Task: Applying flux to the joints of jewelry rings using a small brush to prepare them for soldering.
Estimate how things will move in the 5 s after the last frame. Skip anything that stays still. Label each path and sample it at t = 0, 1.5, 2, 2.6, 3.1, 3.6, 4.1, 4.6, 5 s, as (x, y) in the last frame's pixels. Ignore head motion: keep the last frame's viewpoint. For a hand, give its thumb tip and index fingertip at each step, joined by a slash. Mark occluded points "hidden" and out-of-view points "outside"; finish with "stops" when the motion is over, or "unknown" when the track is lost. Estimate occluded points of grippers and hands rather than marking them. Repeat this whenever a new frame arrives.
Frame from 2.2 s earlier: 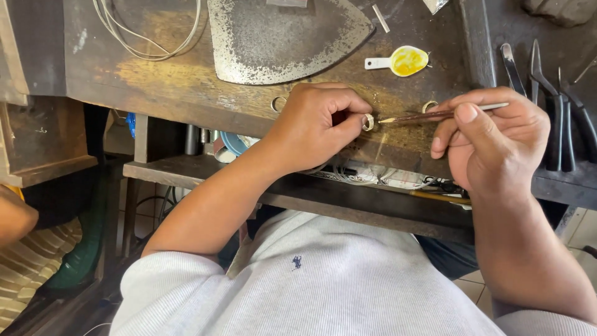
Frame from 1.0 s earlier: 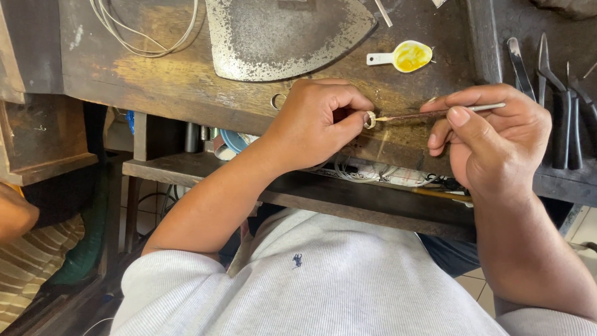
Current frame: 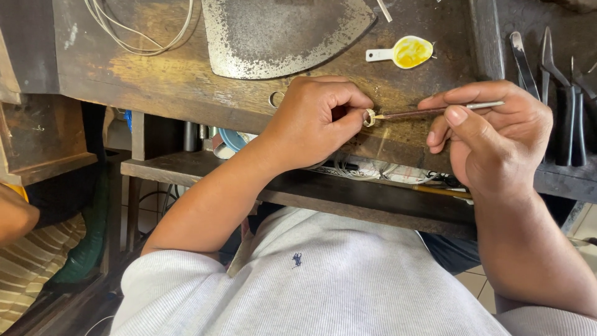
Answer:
small brown-handled brush: (439, 110) (441, 107) (442, 109) (441, 108) (444, 109) (434, 109) (442, 92) (438, 95) (444, 104)
right hand: (447, 110)/(446, 103) (455, 101)/(451, 103) (457, 101)/(452, 104) (457, 100)/(449, 103) (466, 100)/(459, 106) (442, 105)/(440, 104) (453, 92)/(454, 90) (447, 91)/(451, 90) (464, 99)/(459, 97)

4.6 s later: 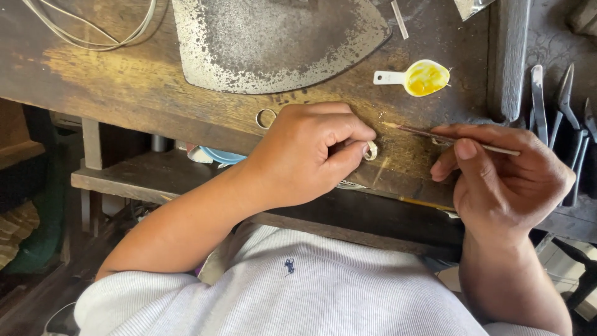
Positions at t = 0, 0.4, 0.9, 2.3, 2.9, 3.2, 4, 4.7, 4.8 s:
patterned silver ring: (370, 150) (370, 149) (369, 152) (371, 152) (374, 153) (375, 153) (378, 147) (378, 141) (376, 141)
small brown-handled brush: (451, 139) (457, 154) (447, 154) (452, 156) (455, 158) (454, 158) (526, 65) (523, 66) (524, 71)
left hand: (362, 143)/(368, 147) (367, 143)/(370, 149) (365, 144)/(367, 152) (366, 144)/(373, 147) (368, 144)/(378, 145) (372, 145)/(379, 143) (374, 139)/(378, 139) (372, 131)/(375, 138) (370, 132)/(371, 141)
right hand: (462, 139)/(464, 136) (481, 155)/(475, 148) (466, 157)/(460, 146) (477, 156)/(460, 152) (476, 158)/(465, 154) (475, 157)/(460, 153) (532, 44)/(522, 64) (539, 41)/(525, 64) (541, 48)/(526, 68)

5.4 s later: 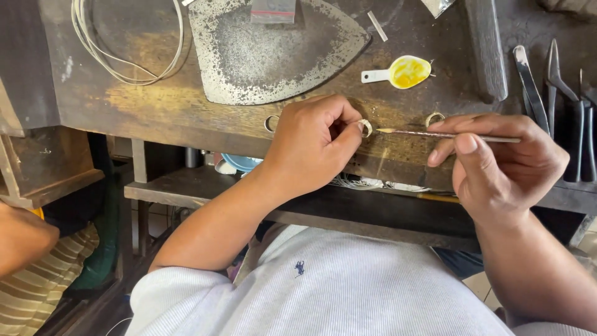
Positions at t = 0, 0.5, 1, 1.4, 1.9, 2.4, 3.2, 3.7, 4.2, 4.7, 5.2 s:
patterned silver ring: (365, 128) (366, 127) (366, 142) (365, 146) (365, 144) (368, 140) (367, 136) stops
small brown-handled brush: (449, 135) (442, 135) (458, 119) (438, 107) (439, 109) (457, 108) (454, 127) (443, 129) stops
left hand: (356, 122)/(349, 135) (356, 122)/(351, 135) (358, 135)/(359, 139) (357, 140)/(360, 143) (359, 136)/(362, 140) (361, 129)/(372, 127) (366, 131)/(365, 137) stops
right hand: (465, 134)/(464, 129) (454, 137)/(455, 132) (477, 118)/(473, 116) (447, 105)/(446, 105) (451, 105)/(448, 105) (472, 97)/(461, 100) (481, 118)/(473, 123) (457, 129)/(453, 123) (456, 127)/(452, 124) stops

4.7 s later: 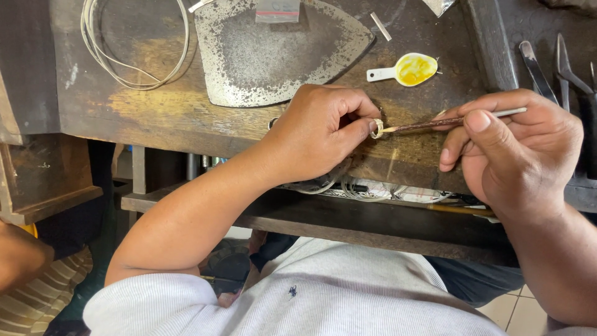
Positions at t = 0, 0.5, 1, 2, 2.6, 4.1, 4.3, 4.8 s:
small brown-handled brush: (453, 120) (456, 120) (456, 120) (454, 122) (467, 120) (466, 114) (461, 119) (450, 122)
left hand: (371, 122)/(372, 129) (372, 122)/(371, 131) (372, 123)/(371, 132) (373, 122)/(374, 129) (373, 122)/(380, 120) (369, 126)/(370, 135) (370, 122)/(373, 131) (371, 122)/(374, 131)
right hand: (471, 114)/(462, 116) (474, 114)/(465, 119) (477, 112)/(467, 118) (474, 114)/(465, 122) (493, 110)/(483, 117) (482, 104)/(477, 111) (482, 111)/(474, 115) (466, 119)/(458, 116)

